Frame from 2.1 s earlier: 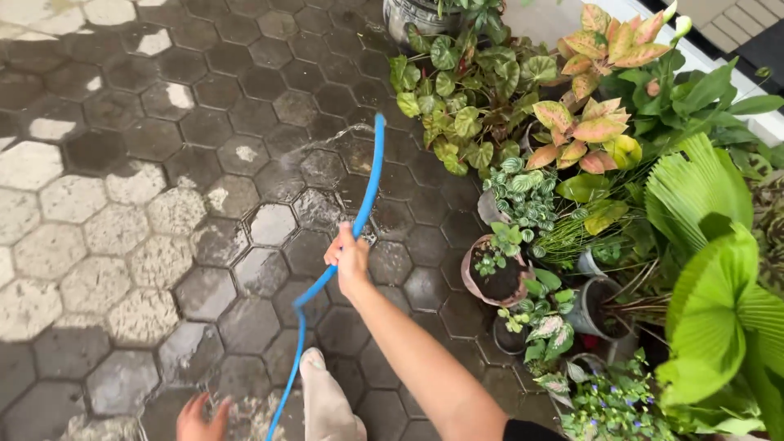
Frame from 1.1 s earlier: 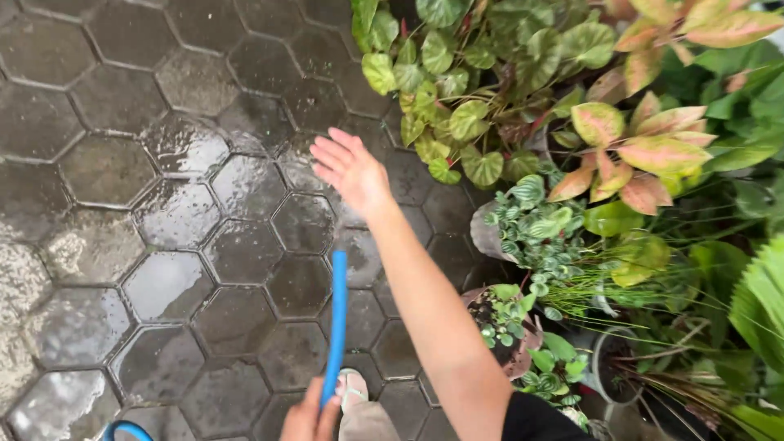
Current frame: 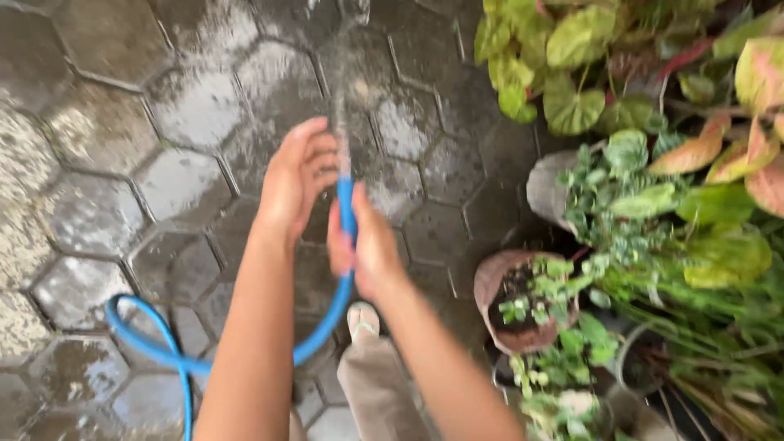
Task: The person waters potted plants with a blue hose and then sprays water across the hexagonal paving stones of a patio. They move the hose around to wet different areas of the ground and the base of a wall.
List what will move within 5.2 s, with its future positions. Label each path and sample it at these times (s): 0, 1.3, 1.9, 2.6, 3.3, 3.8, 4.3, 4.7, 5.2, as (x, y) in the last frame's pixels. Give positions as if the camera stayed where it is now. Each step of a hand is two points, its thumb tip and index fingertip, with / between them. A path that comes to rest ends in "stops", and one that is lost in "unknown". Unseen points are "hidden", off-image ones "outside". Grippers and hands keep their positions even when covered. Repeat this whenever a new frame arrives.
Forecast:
blue garden hose: (312, 344) (331, 293) (330, 286) (334, 268) (332, 276) (334, 275) (326, 285) (308, 289) (291, 304)
left hand: (302, 135)/(326, 130) (265, 272)/(233, 253) (274, 278)/(252, 260) (275, 285)/(256, 268) (271, 292)/(251, 276) (266, 298)/(248, 282) (256, 305)/(237, 291) (248, 313)/(230, 298) (223, 329)/(204, 314)
right hand: (367, 187)/(338, 223) (433, 121)/(420, 148) (450, 105)/(439, 130) (464, 64)/(453, 92) (447, 53)/(441, 84) (449, 57)/(445, 86) (419, 64)/(417, 94) (400, 47)/(397, 93) (359, 68)/(364, 104)

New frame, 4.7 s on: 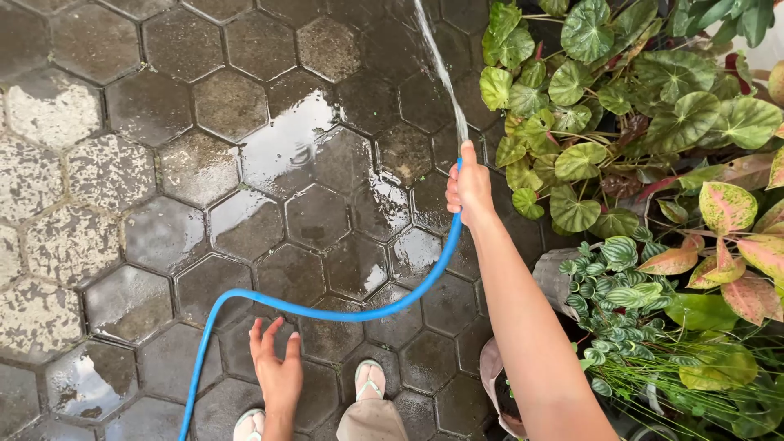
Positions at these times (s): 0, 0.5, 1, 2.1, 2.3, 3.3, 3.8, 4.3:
blue garden hose: (361, 316) (344, 327) (316, 340) (246, 408) (238, 424) (215, 438) outside outside
left hand: (294, 336)/(281, 321) (271, 347)/(257, 330) (244, 364)/(229, 348) (189, 413)/(172, 396) (186, 418)/(170, 401) (180, 426)/(165, 410) (155, 435)/(138, 418) outside
right hand: (465, 146)/(458, 176) (435, 155)/(434, 179) (402, 163)/(403, 188) (321, 227)/(321, 255) (311, 245)/(313, 271) (275, 252)/(279, 278) (234, 274)/(239, 305) (216, 347)/(227, 380)

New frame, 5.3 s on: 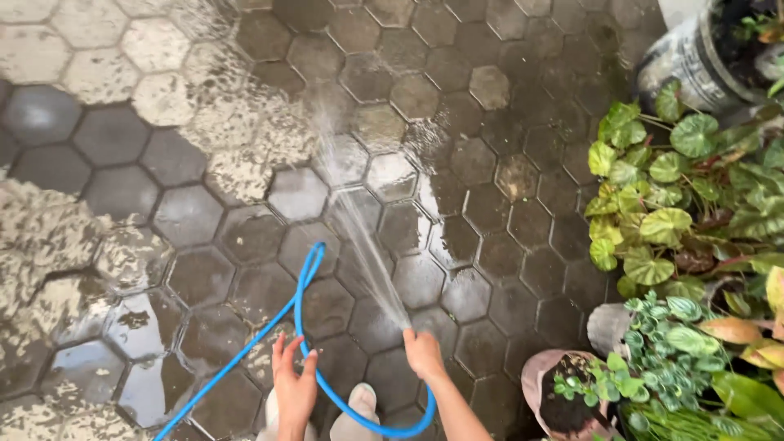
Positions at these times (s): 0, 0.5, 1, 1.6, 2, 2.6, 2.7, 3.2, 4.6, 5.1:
blue garden hose: (343, 407) (288, 391) (229, 377) (203, 343) (195, 343) (131, 360) (127, 362) (133, 368) (129, 365) (116, 367)
left hand: (311, 354)/(298, 338) (263, 369)/(250, 351) (204, 392)/(191, 374) (167, 403)/(156, 385) (148, 401)/(137, 383) (115, 416)/(105, 399) (110, 419)/(99, 402) (100, 424)/(90, 407) (87, 427)/(76, 411) (88, 428)/(77, 412)
right hand: (408, 329)/(411, 347) (347, 355)/(354, 369) (303, 328)/(314, 343) (319, 272)/(321, 297) (295, 272)/(303, 293) (180, 311)/(203, 325) (175, 315)/(199, 328) (178, 328)/(202, 337) (192, 286)/(219, 299) (173, 289)/(200, 301)

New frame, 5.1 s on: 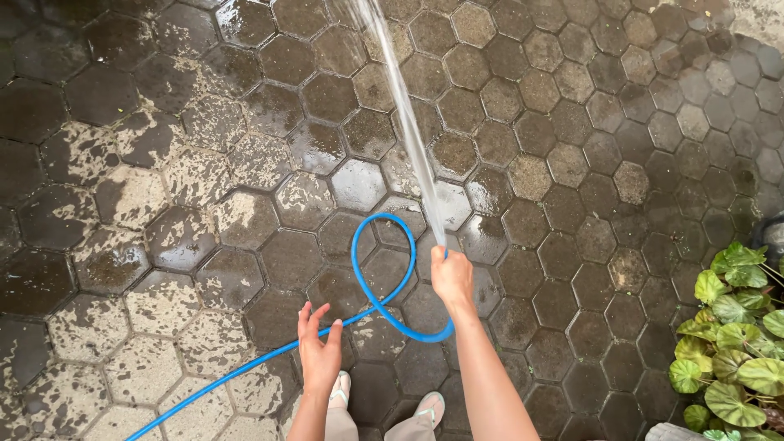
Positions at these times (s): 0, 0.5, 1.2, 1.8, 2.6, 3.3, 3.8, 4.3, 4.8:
blue garden hose: (364, 285) (361, 284) (352, 285) (348, 282) (345, 284) (399, 368) (466, 354) (559, 399) (610, 440)
left hand: (338, 323)/(328, 306) (335, 322)/(325, 306) (327, 321)/(317, 305) (324, 322)/(314, 305) (326, 328)/(316, 312) (425, 348)/(424, 327) (499, 401)/(500, 382) outside/(580, 424) outside
right hand: (440, 246)/(440, 264) (417, 244)/(420, 261) (393, 253)/(399, 272) (381, 239)/(387, 256) (403, 231)/(404, 252) (530, 384)/(519, 396) outside outside outside

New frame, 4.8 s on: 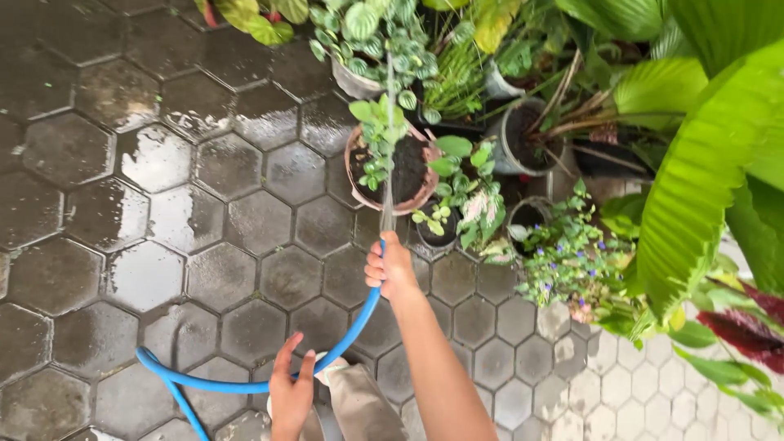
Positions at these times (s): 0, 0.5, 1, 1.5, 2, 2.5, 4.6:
blue garden hose: (251, 387) (237, 414) (247, 434) outside (261, 435) (256, 439) (283, 412)
left hand: (309, 356)/(298, 337) (296, 340)/(287, 321) (312, 354)/(307, 336) (318, 356)/(315, 337) (327, 351)/(324, 333) (325, 352)/(323, 333) (345, 358)/(343, 339)
right hand: (382, 234)/(381, 253) (375, 269)/(373, 290) (387, 296)/(385, 318) (377, 307)/(377, 329) (377, 306)/(377, 329) (381, 315)/(380, 336) (416, 308)/(410, 327)

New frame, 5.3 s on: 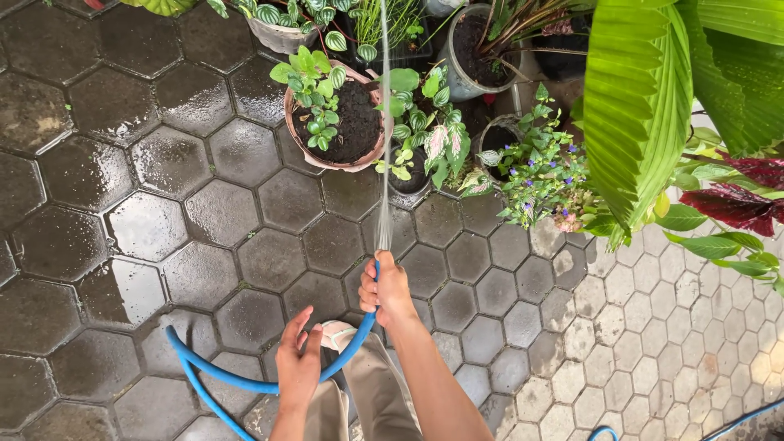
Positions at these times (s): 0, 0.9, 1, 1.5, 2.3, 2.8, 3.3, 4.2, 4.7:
blue garden hose: (263, 387) (271, 400) (273, 404) (277, 357) (277, 366) (265, 378) (238, 420) outside outside
left hand: (317, 326)/(312, 309) (322, 328)/(317, 310) (324, 328)/(318, 310) (328, 327)/(324, 309) (333, 328)/(328, 310) (323, 334)/(319, 316) (308, 343)/(304, 324) (323, 377)/(320, 355) (351, 367)/(348, 347)
right hand: (378, 253)/(376, 273) (382, 272)/(379, 292) (384, 274)/(381, 294) (436, 266)/(429, 283) (419, 260)/(413, 279) (369, 245)/(366, 269) (337, 280)/(336, 303) (342, 367)/(343, 388) (369, 367)/(371, 388)

